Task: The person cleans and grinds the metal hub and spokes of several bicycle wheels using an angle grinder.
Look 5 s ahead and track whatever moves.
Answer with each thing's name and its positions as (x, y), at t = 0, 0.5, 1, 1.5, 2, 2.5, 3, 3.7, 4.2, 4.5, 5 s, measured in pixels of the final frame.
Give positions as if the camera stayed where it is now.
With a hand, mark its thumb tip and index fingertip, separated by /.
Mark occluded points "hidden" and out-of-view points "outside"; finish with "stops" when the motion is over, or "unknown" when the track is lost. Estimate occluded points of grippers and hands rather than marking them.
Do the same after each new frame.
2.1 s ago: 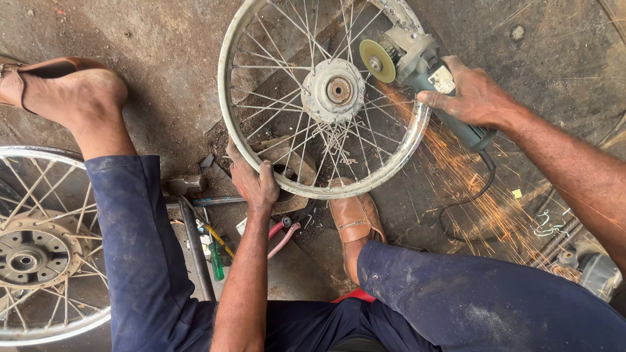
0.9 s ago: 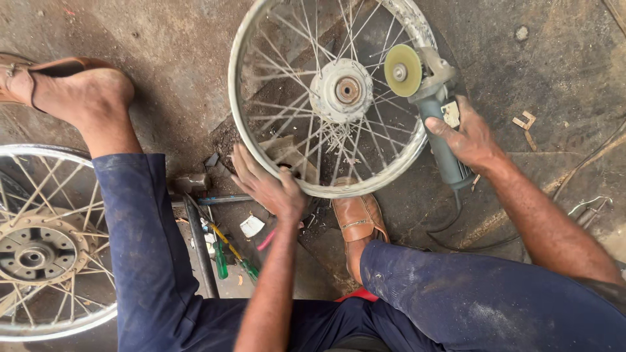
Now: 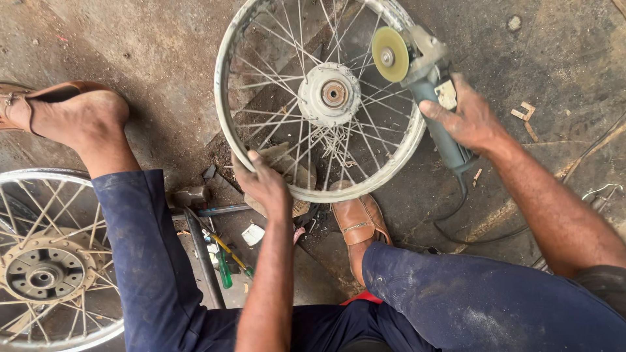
angle grinder with yellow disc: (427, 90) (415, 77) (415, 75) (415, 71) (411, 67) (420, 71) (422, 78) (419, 80) (452, 79) (445, 95) (430, 92)
left hand: (250, 149)/(243, 142) (255, 161)/(239, 150) (256, 159)/(243, 151) (256, 160)/(243, 152) (255, 161)/(241, 152) (255, 161)/(243, 152) (255, 162)/(242, 152) (254, 162)/(242, 152) (260, 169)/(241, 163) (235, 115)/(213, 107) (255, 158)/(250, 161)
right hand: (425, 107)/(438, 89) (407, 97)/(438, 55) (410, 96)/(437, 54) (409, 95)/(437, 51) (404, 92)/(431, 45) (414, 95)/(441, 48) (415, 102)/(441, 55) (417, 106)/(438, 61) (446, 102)/(459, 74) (445, 110)/(452, 90) (430, 112)/(442, 84)

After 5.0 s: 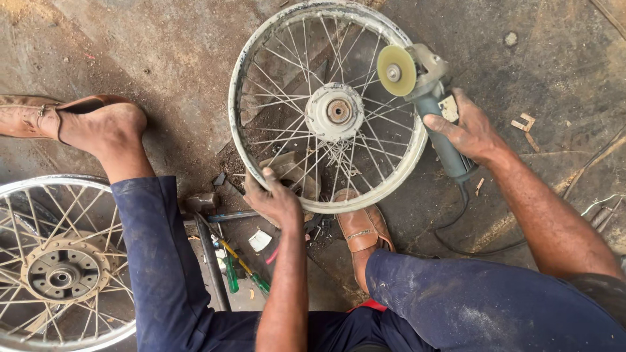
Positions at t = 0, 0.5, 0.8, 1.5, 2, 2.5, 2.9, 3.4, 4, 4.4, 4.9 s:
angle grinder with yellow disc: (429, 103) (416, 90) (413, 93) (411, 87) (411, 86) (420, 87) (420, 91) (420, 90) (431, 90) (449, 97) (438, 110)
left hand: (265, 165)/(261, 168) (262, 165)/(238, 159) (263, 165)/(240, 159) (263, 165)/(239, 159) (263, 164)/(239, 158) (262, 165)/(242, 159) (261, 165)/(241, 159) (262, 166)/(240, 160) (262, 163)/(240, 155) (281, 182)/(264, 181) (257, 150)/(245, 143)
right hand: (429, 122)/(442, 96) (411, 108)/(431, 76) (410, 109)/(431, 76) (409, 109)/(431, 69) (408, 107)/(431, 66) (417, 108)/(441, 67) (416, 113)/(437, 70) (417, 114)/(435, 69) (428, 120)/(447, 79) (447, 117)/(459, 94) (437, 126)/(449, 103)

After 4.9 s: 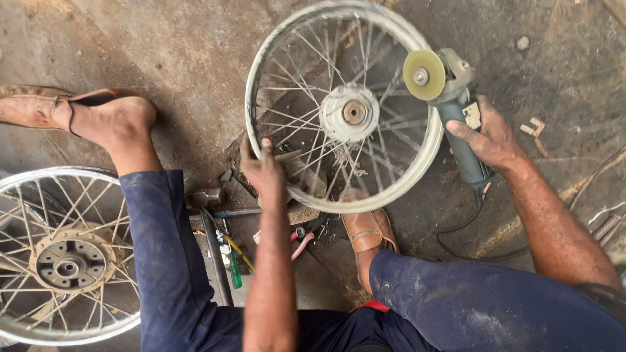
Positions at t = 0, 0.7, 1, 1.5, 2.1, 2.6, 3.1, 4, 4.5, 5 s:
angle grinder with yellow disc: (452, 110) (427, 76) (421, 76) (422, 76) (423, 75) (421, 80) (433, 82) (434, 83) (447, 84) (451, 97)
left hand: (268, 140)/(255, 132) (267, 148)/(245, 137) (258, 149)/(247, 136) (258, 149)/(248, 136) (258, 149)/(249, 138) (259, 150)/(249, 136) (258, 150)/(248, 137) (259, 148)/(250, 137) (270, 147)/(254, 138) (300, 186)/(258, 189)
right hand: (451, 125)/(462, 104) (427, 93)/(440, 73) (419, 92)/(439, 56) (418, 94)/(442, 55) (419, 95)/(444, 56) (418, 99)/(441, 62) (429, 100)/(452, 59) (430, 104)/(451, 62) (441, 104)/(465, 65) (450, 108)/(465, 83)

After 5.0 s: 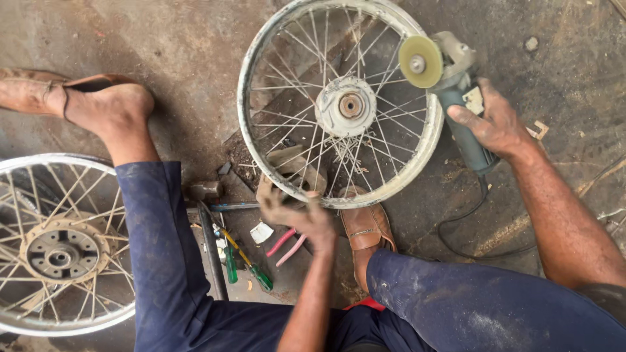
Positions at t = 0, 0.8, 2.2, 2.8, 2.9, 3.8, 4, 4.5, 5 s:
angle grinder with yellow disc: (454, 96) (435, 91) (436, 83) (437, 86) (438, 86) (464, 92) (469, 95) (458, 116) (447, 112)
left hand: (300, 185)/(258, 186) (279, 155)/(263, 150) (279, 155)/(267, 151) (278, 155)/(267, 152) (279, 155)/(268, 152) (282, 156)/(269, 152) (284, 167)/(269, 162) (264, 112)/(244, 104) (280, 159)/(261, 155)
right hand: (453, 108)/(469, 81) (438, 105)/(458, 75) (435, 104)/(455, 69) (436, 106)/(459, 66) (435, 106)/(459, 65) (457, 112)/(480, 73) (464, 112)/(486, 81) (456, 129)/(469, 106) (449, 126)/(460, 103)

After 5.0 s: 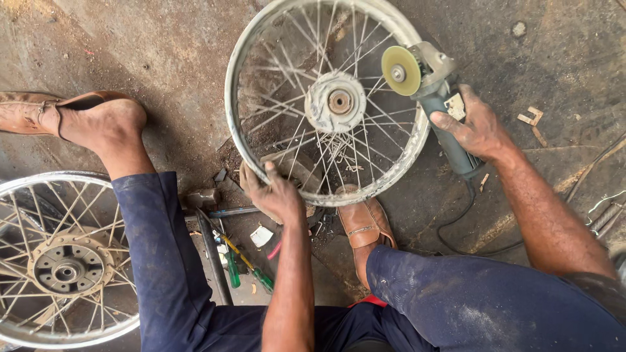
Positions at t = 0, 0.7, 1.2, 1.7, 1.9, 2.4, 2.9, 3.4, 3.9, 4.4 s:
dusty grey spoked wheel: (333, 102) (338, 116) (338, 116) (337, 116) (338, 116) (338, 117) (337, 117) (337, 118) (331, 111) (313, 91)
angle grinder with yellow disc: (435, 103) (418, 85) (421, 85) (420, 82) (419, 82) (425, 85) (428, 85) (427, 85) (449, 89) (439, 95)
left hand: (270, 161)/(253, 158) (266, 164)/(244, 153) (266, 163)/(245, 153) (265, 161)/(246, 153) (266, 161)/(247, 153) (267, 161)/(247, 153) (266, 162)/(248, 153) (265, 162)/(247, 154) (267, 168)/(250, 162) (248, 143)/(211, 141)
right hand: (437, 117)/(448, 92) (417, 102)/(439, 62) (419, 104)/(441, 61) (417, 104)/(438, 58) (416, 104)/(436, 60) (423, 109)/(442, 63) (426, 110)/(445, 63) (425, 110)/(442, 63) (444, 113)/(468, 67) (438, 115)/(454, 83)

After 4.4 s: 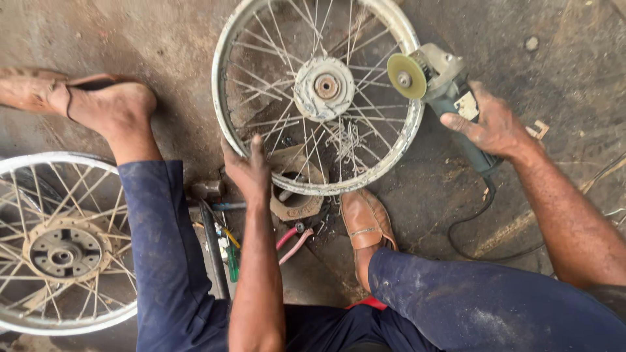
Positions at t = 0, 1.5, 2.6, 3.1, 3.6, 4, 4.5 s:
dusty grey spoked wheel: (321, 90) (354, 123) (354, 124) (355, 124) (356, 125) (354, 126) (357, 117)
angle grinder with yellow disc: (446, 101) (444, 108) (449, 111) (452, 116) (452, 116) (459, 118) (456, 119)
left hand: (253, 138)/(216, 135) (280, 162)/(263, 136) (280, 162)/(262, 136) (282, 161)/(265, 137) (282, 162)/(265, 137) (276, 164)/(259, 137) (303, 186)/(265, 184)
right hand: (445, 120)/(461, 89) (438, 128)/(466, 89) (443, 132)/(469, 89) (447, 137)/(471, 94) (447, 137)/(471, 94) (451, 142)/(475, 105) (456, 135)/(473, 108)

